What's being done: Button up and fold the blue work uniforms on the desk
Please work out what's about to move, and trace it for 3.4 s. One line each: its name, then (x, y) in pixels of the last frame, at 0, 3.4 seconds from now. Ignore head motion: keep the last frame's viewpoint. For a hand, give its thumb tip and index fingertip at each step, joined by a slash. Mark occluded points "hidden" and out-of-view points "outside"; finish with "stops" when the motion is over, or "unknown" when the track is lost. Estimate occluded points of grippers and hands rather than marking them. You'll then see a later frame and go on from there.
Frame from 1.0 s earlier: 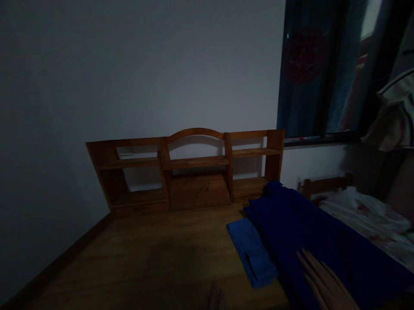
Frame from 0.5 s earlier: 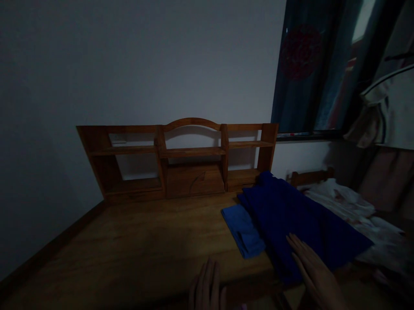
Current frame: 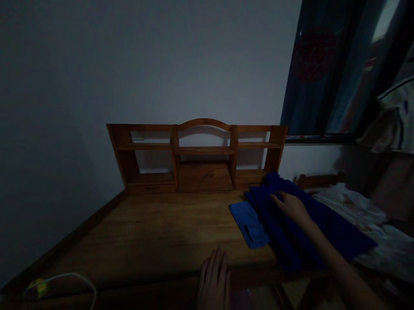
dark blue work jacket with reflective stripe: (303, 224) (193, 240)
left hand: (225, 274)/(227, 255) (168, 209)/(163, 201)
right hand: (274, 198)/(279, 197) (238, 224)/(236, 218)

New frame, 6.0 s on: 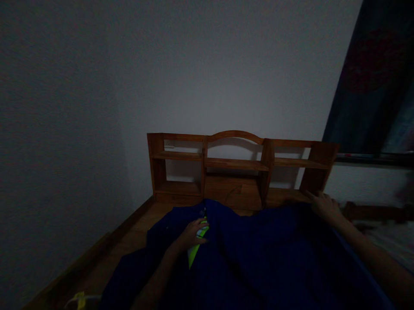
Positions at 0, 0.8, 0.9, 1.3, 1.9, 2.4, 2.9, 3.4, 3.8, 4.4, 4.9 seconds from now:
dark blue work jacket with reflective stripe: (249, 257) (236, 258) (234, 260) (234, 255) (238, 253) (238, 249) (239, 251) (241, 246) (239, 243) (241, 254) (242, 256)
left hand: (207, 243)/(210, 224) (187, 225)/(194, 221) (184, 221)/(190, 217) (194, 230)/(203, 222) (211, 227)/(215, 231) (214, 228)/(216, 226) (211, 225)/(214, 224) (212, 226)/(215, 226) (212, 226)/(217, 226) (214, 230)/(217, 230) (216, 231)/(219, 231)
right hand: (313, 199)/(307, 192) (244, 190)/(248, 178) (235, 206)/(236, 191) (219, 240)/(213, 236) (225, 228)/(219, 226) (229, 224)/(224, 223) (226, 226)/(223, 226) (226, 227)/(221, 227) (225, 228)/(220, 229) (223, 231)/(221, 231) (225, 228)/(224, 231)

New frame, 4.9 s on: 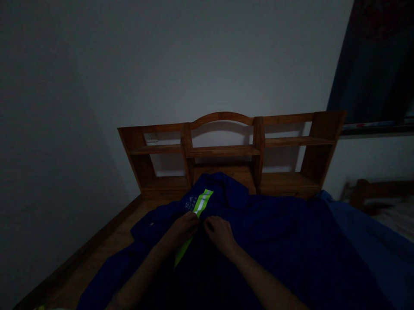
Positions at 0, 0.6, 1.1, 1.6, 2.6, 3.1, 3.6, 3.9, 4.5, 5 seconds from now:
left hand: (198, 227)/(202, 226) (196, 224)/(203, 220) (197, 220)/(200, 220) (195, 218)/(195, 218) (224, 232)/(225, 231) (220, 226)/(227, 226) (220, 227)/(226, 226) (222, 230)/(225, 226) (224, 233)/(225, 233) (224, 233)/(228, 230)
right hand: (207, 223)/(206, 226) (206, 223)/(205, 224) (208, 224)/(204, 221) (226, 239)/(222, 231) (233, 233)/(230, 232) (233, 227)/(229, 226) stops

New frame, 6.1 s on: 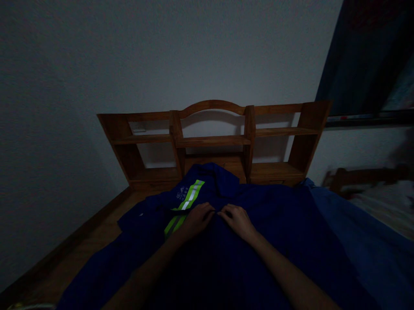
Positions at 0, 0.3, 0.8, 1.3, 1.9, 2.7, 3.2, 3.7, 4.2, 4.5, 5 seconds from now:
dark blue work jacket with reflective stripe: (214, 242) (214, 243) (213, 249) stops
left hand: (213, 213)/(216, 213) (208, 209)/(207, 205) (196, 202)/(198, 200) (219, 213)/(220, 201) (248, 227)/(257, 226) (251, 228)/(254, 225) (253, 235)/(262, 228) (254, 237)/(262, 233) (255, 239)/(261, 234) (252, 234)/(259, 230) (251, 228)/(258, 228)
right hand: (220, 213)/(221, 216) (228, 203)/(228, 207) (229, 223)/(225, 208) (264, 235)/(259, 232) (265, 232)/(261, 233) (266, 232)/(259, 229) (266, 232)/(263, 233) stops

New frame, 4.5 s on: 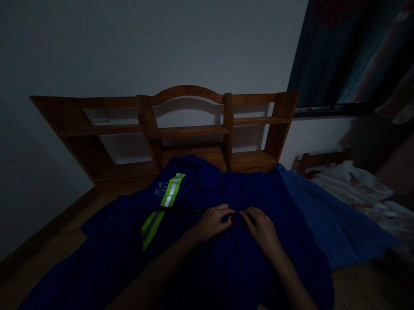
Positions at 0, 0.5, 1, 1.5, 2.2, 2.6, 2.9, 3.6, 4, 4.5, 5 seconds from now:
left hand: (231, 218)/(237, 214) (230, 212)/(236, 212) (229, 209)/(233, 210) (229, 206)/(228, 210) (266, 217)/(272, 218) (269, 222)/(271, 221) (268, 220)/(272, 219) (268, 226)/(276, 223) (269, 226)/(275, 222) (270, 225)/(274, 220) (260, 207)/(260, 202)
right hand: (243, 214)/(242, 216) (244, 213)/(242, 215) (247, 216)/(241, 211) (283, 225)/(279, 219) (283, 222)/(279, 222) (282, 222)/(277, 219) (282, 223)/(277, 219) (283, 222)/(276, 219) (282, 222)/(277, 219) (283, 223)/(278, 217) (293, 223)/(290, 221)

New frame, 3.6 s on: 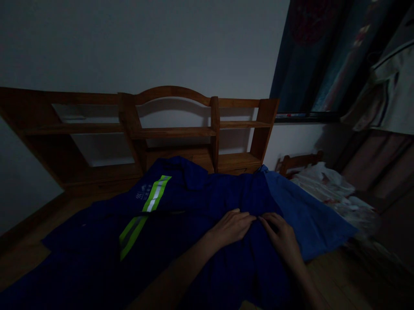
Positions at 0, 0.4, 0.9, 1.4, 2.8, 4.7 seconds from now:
left hand: (251, 224)/(258, 220) (251, 224)/(257, 220) (252, 223)/(256, 218) (243, 206)/(243, 202) (254, 222)/(256, 220) (212, 191)/(203, 180)
right hand: (264, 220)/(258, 217) (263, 220)/(259, 217) (264, 221)/(260, 215) (272, 220)/(270, 218) (258, 227)/(253, 225) (262, 226)/(258, 219)

